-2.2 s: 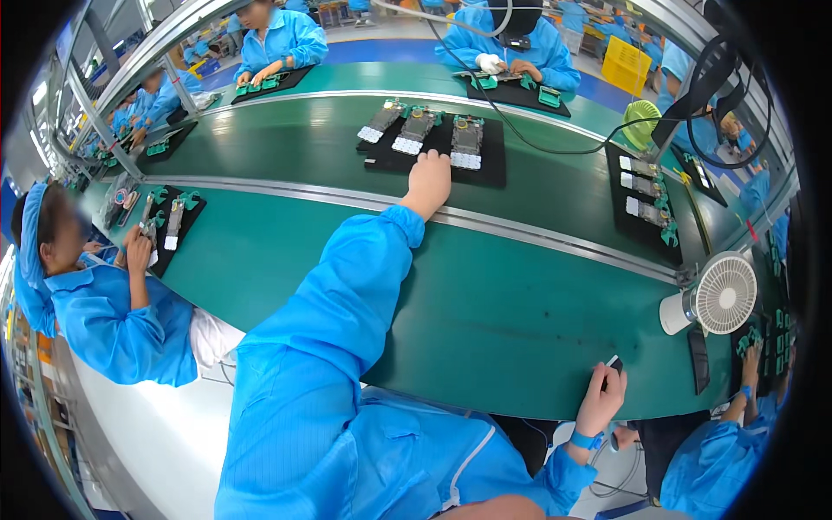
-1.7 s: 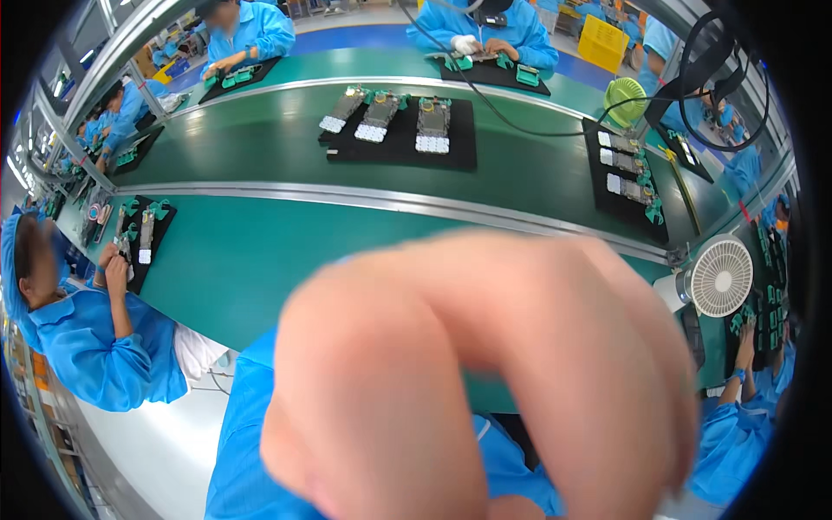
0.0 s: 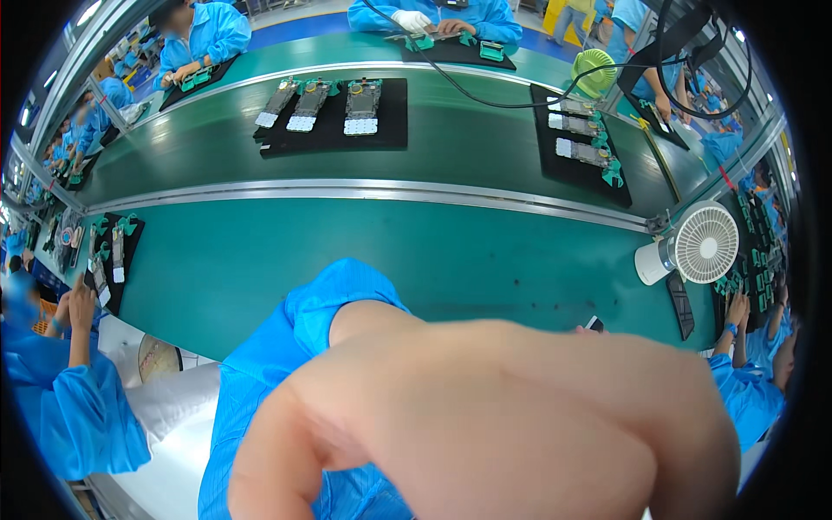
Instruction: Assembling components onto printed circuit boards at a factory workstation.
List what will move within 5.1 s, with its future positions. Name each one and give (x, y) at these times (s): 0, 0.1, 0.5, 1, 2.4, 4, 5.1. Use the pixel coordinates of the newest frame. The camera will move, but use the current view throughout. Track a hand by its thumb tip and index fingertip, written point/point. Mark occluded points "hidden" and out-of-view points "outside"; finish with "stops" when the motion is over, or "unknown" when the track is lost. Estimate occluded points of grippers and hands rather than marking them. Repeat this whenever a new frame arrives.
left hand: outside/(280, 518) outside/(274, 519) outside unknown
right hand: (580, 332)/(578, 338) (582, 333)/(579, 339) (586, 335)/(584, 341) (599, 332)/(596, 339) (635, 328)/(632, 332) (655, 327)/(651, 331) (665, 329)/(660, 332)

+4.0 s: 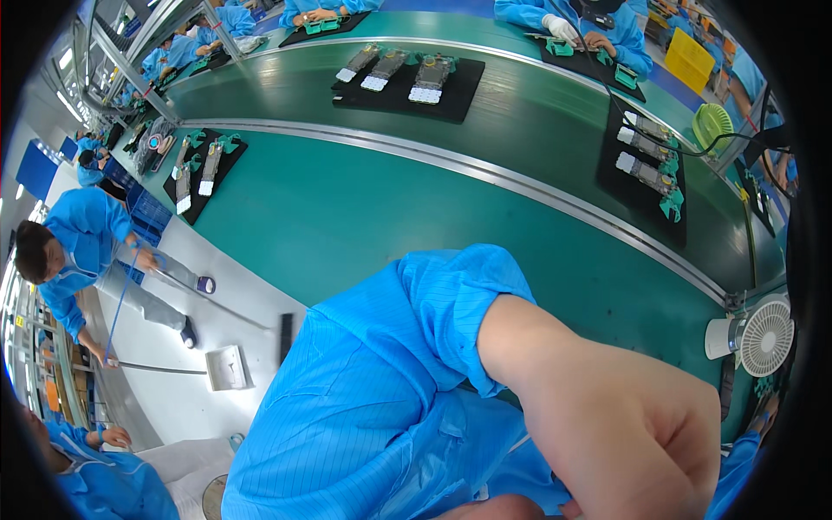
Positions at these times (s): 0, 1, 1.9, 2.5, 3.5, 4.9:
small black tool with white edge: hidden hidden hidden hidden (683, 395) (677, 304)

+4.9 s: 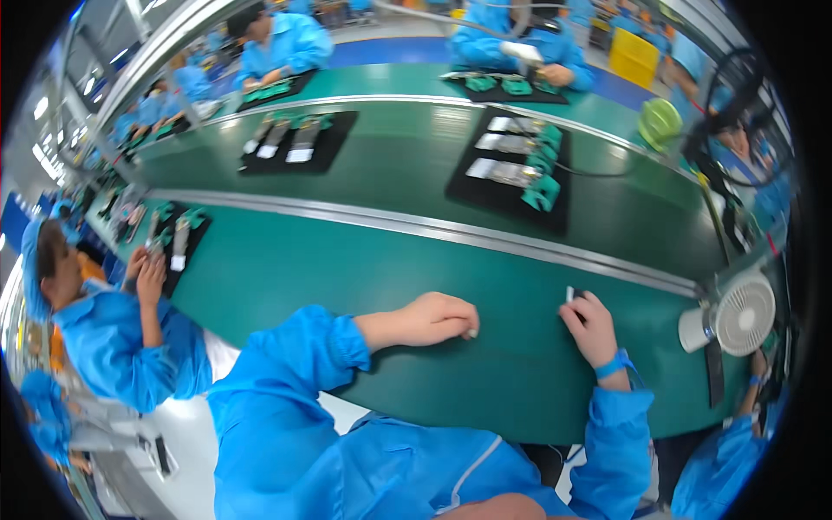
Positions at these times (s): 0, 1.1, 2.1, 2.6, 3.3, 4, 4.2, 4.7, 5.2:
black foam mat: (512, 166) (512, 181) (572, 367) (572, 366) (580, 368) stops
circuit board with green bracket and white keypad: (520, 127) (520, 127) (536, 348) (565, 354) (571, 357) (576, 370) stops
small black tool with white edge: (573, 298) (581, 301) hidden hidden (636, 432) (570, 421) (558, 416) stops
left hand: (467, 327)/(469, 335) (474, 193)/(468, 196) (514, 413)/(512, 393) (491, 391)/(476, 372) (519, 379)/(519, 360) (524, 402)/(521, 390) stops
right hand: (563, 313)/(566, 313) (574, 319)/(576, 322) (631, 448)/(623, 439) (637, 448)/(652, 431) (607, 442)/(619, 431) (560, 424)/(585, 402) (549, 419)/(566, 402) stops

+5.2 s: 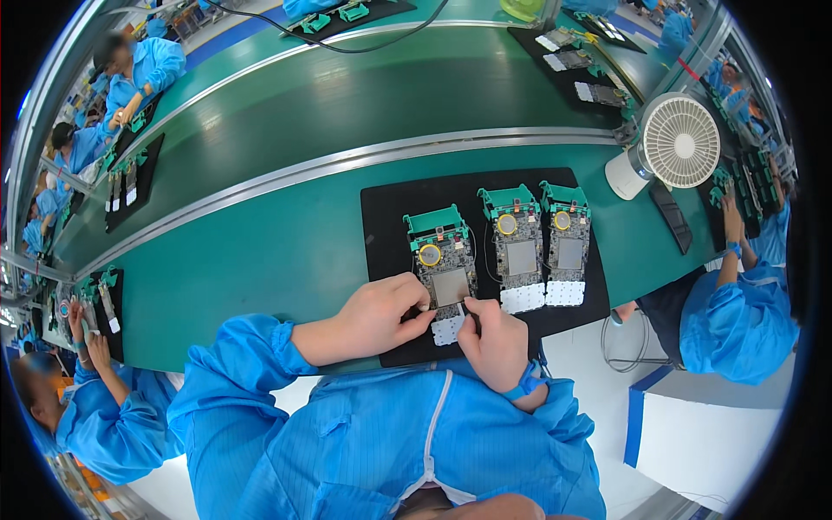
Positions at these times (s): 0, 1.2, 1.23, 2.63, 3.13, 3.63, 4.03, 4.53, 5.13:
circuit board with green bracket and white keypad: (446, 276) (451, 297) (451, 298) (448, 301) (449, 301) (447, 302) (445, 301) (424, 294) (408, 310)
small black tool with white edge: (469, 316) (490, 281) (490, 281) (484, 261) (475, 263) (474, 247) (465, 248) (447, 279) (427, 315)
left hand: (430, 317)/(418, 308) (431, 284)/(450, 244) (432, 284)/(450, 244) (418, 275)/(446, 247) (420, 273)/(446, 247) (419, 275)/(444, 247) (426, 279)/(442, 251) (395, 292)/(384, 253) (377, 324)/(395, 262)
right hand: (467, 320)/(471, 301) (487, 293)/(485, 271) (487, 292)/(486, 266) (464, 288)/(472, 278) (466, 291)/(467, 285) (461, 275)/(468, 271) (457, 270)/(466, 268) (479, 298)/(499, 318) (407, 350)/(413, 326)

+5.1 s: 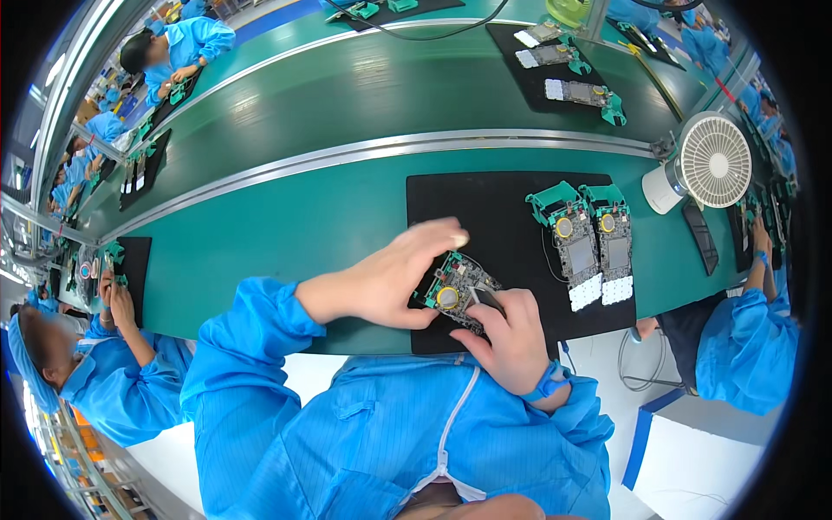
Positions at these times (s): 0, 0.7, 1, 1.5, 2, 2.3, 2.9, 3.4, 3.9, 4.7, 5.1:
circuit board with green bracket and white keypad: (468, 294) (473, 293) (470, 292) (477, 291) (479, 290) (479, 290) (485, 289) (490, 288) stops
small black tool with white edge: (485, 300) (482, 297) (482, 302) (490, 298) (490, 299) (493, 294) (495, 315) (511, 300) (507, 287) stops
left hand: (432, 307)/(462, 242) (446, 325)/(460, 266) (429, 336)/(438, 334) (435, 353)/(424, 327) (445, 326)/(452, 327) (454, 324)/(443, 323) (461, 329)/(452, 324) (464, 322)/(453, 317) (465, 324)/(456, 319) stops
right hand: (460, 336)/(472, 309) (471, 317)/(478, 312) (468, 323)/(478, 318) (476, 322)/(485, 316) (477, 323)/(485, 317) (481, 321)/(485, 313) (487, 319)/(491, 301) (491, 328)/(495, 307) (484, 323)/(491, 312) (484, 314)/(491, 309) (485, 313)/(490, 301)

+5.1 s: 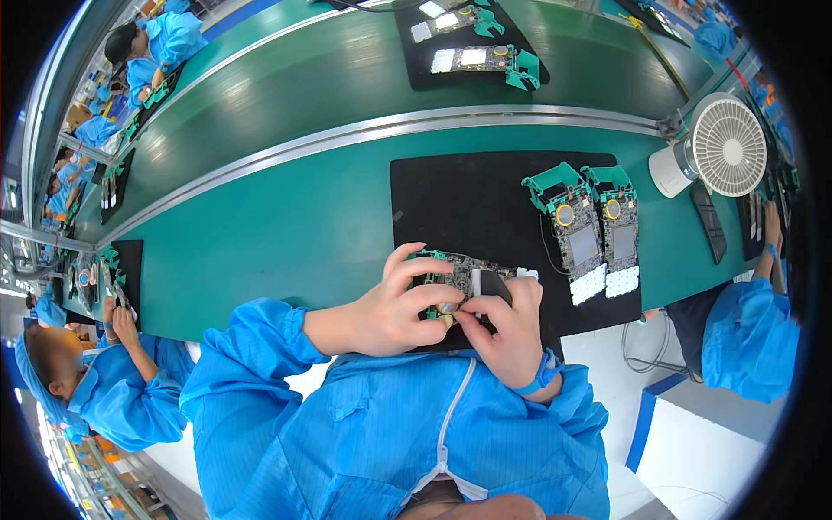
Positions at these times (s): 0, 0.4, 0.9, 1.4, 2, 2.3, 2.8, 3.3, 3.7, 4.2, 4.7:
small black tool with white edge: (489, 286) (474, 325) (477, 331) (477, 329) (496, 325) (488, 325) (496, 321) (495, 318) (559, 429) outside outside
left hand: (440, 326)/(435, 329) (442, 329)/(433, 329) (444, 329)/(436, 327) (443, 327)/(434, 327) (447, 323)/(447, 317) (439, 321)/(451, 316) (443, 320)/(459, 316) (444, 319)/(460, 315) (434, 318)/(455, 312) (431, 315)/(453, 293) (441, 309)/(466, 287)
right hand: (464, 317)/(468, 306) (468, 326)/(465, 313) (464, 325)/(462, 317) (463, 326)/(464, 317) (482, 323)/(484, 311) (477, 324)/(478, 313) (484, 320)/(486, 308) (485, 316)/(488, 305) (477, 316)/(476, 304) unknown

